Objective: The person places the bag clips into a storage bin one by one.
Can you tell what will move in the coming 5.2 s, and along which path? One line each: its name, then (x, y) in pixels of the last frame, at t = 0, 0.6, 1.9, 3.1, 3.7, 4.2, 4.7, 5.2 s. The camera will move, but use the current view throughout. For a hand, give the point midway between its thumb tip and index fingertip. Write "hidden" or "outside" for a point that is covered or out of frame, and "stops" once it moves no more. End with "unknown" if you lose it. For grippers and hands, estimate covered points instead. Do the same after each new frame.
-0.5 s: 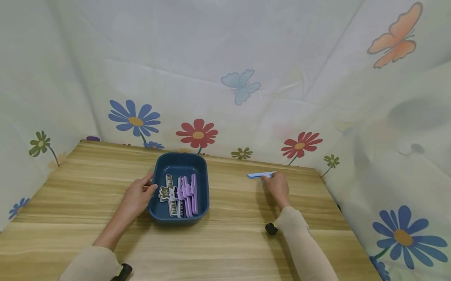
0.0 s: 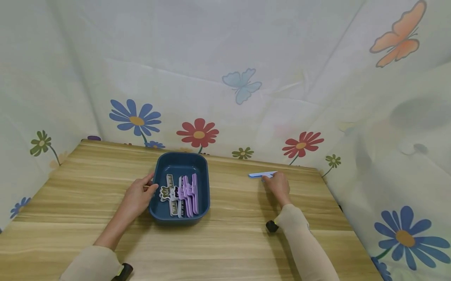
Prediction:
light blue bag clip: (262, 174) (262, 174) (264, 171) (267, 168) (262, 170) (248, 171) (237, 172) (230, 174)
right hand: (261, 179) (260, 179) (264, 165) (266, 160) (260, 161) (245, 162) (234, 163) (226, 164)

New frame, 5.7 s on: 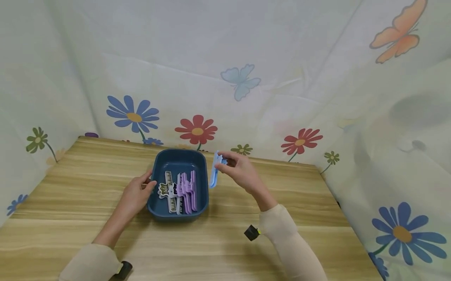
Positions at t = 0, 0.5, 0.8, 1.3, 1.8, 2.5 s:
light blue bag clip: (216, 169) (202, 171) (197, 173) (196, 182) (197, 187) (196, 191)
right hand: (213, 160) (198, 160) (193, 163) (189, 171) (190, 175) (190, 177)

